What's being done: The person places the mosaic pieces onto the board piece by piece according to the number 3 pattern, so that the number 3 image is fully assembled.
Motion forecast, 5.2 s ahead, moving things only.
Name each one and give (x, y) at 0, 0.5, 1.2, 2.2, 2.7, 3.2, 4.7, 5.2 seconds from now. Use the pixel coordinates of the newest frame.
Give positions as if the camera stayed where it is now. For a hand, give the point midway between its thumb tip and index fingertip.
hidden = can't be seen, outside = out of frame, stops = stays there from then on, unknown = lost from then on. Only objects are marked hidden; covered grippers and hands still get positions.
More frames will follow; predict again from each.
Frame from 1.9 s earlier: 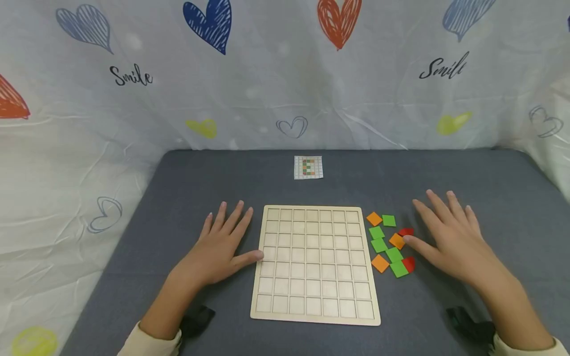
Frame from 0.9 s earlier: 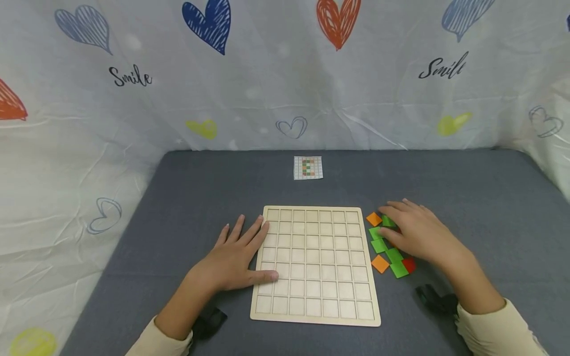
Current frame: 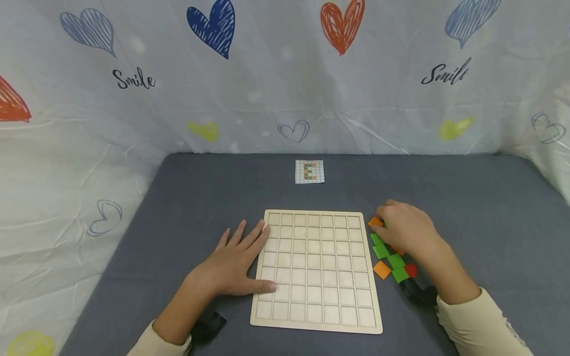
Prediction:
orange square tile: (376, 222) (376, 222) (372, 221) (351, 225) (336, 231) (329, 232) stops
right hand: (374, 230) (374, 228) (378, 228) (352, 230) (338, 234) (329, 234) (326, 237) (381, 226)

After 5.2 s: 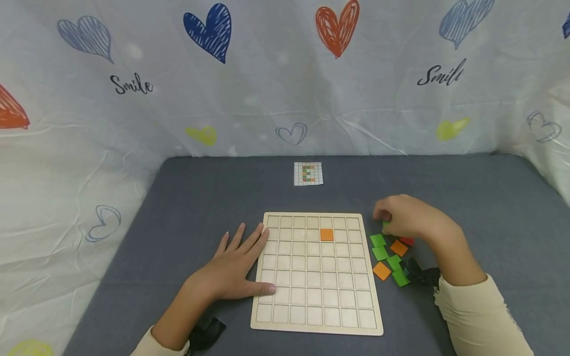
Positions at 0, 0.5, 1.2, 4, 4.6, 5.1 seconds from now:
green square tile: (388, 227) (388, 227) (384, 225) (320, 234) (314, 235) (313, 234)
right hand: (380, 227) (396, 223) (392, 225) (320, 237) (313, 238) (313, 238)

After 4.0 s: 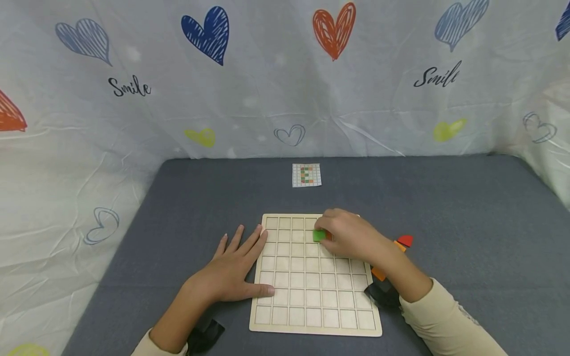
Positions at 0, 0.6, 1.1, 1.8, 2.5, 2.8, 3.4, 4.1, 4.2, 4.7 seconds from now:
red quarter-circle tile: (405, 240) (405, 240) (405, 240) (405, 240) (405, 240) (405, 240) (407, 240) (403, 236) (400, 235) (380, 230)
right hand: (318, 238) (311, 239) (311, 239) (323, 250) (384, 245) (401, 245) (406, 246) (401, 243) (398, 242) (380, 235)

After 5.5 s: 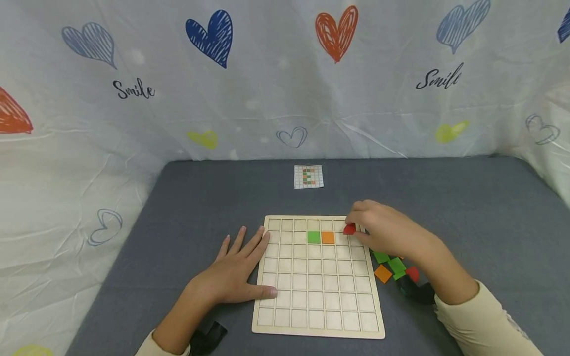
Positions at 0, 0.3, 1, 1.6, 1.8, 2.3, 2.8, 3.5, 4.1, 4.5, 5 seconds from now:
red quarter-circle tile: (349, 229) (339, 230) (318, 234) (305, 236) (303, 236) stops
right hand: (348, 234) (340, 234) (320, 237) (307, 238) (305, 238) (303, 239) (303, 238) (300, 243) (317, 261) (343, 265) (379, 260)

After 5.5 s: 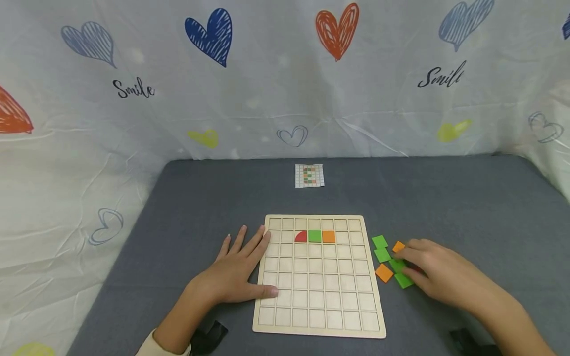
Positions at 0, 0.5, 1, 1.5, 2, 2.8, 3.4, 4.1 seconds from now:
green square tile: (404, 280) (404, 280) (404, 281) (403, 280) (396, 276) (378, 266) (359, 261) (335, 251)
right hand: (397, 269) (404, 276) (406, 285) (407, 287) (399, 282) (383, 272) (364, 265) (342, 252)

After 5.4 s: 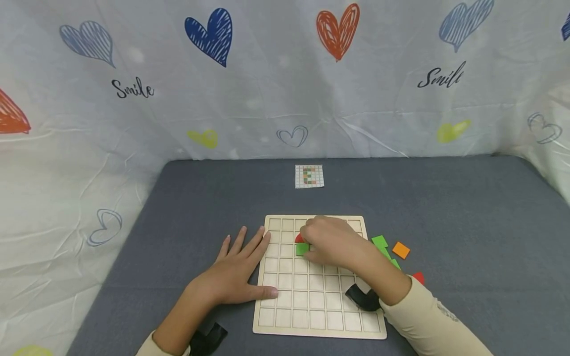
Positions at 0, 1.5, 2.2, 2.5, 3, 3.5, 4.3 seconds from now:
right hand: (309, 250) (309, 271) (363, 280) (377, 289) (380, 285) (380, 283) (374, 282)

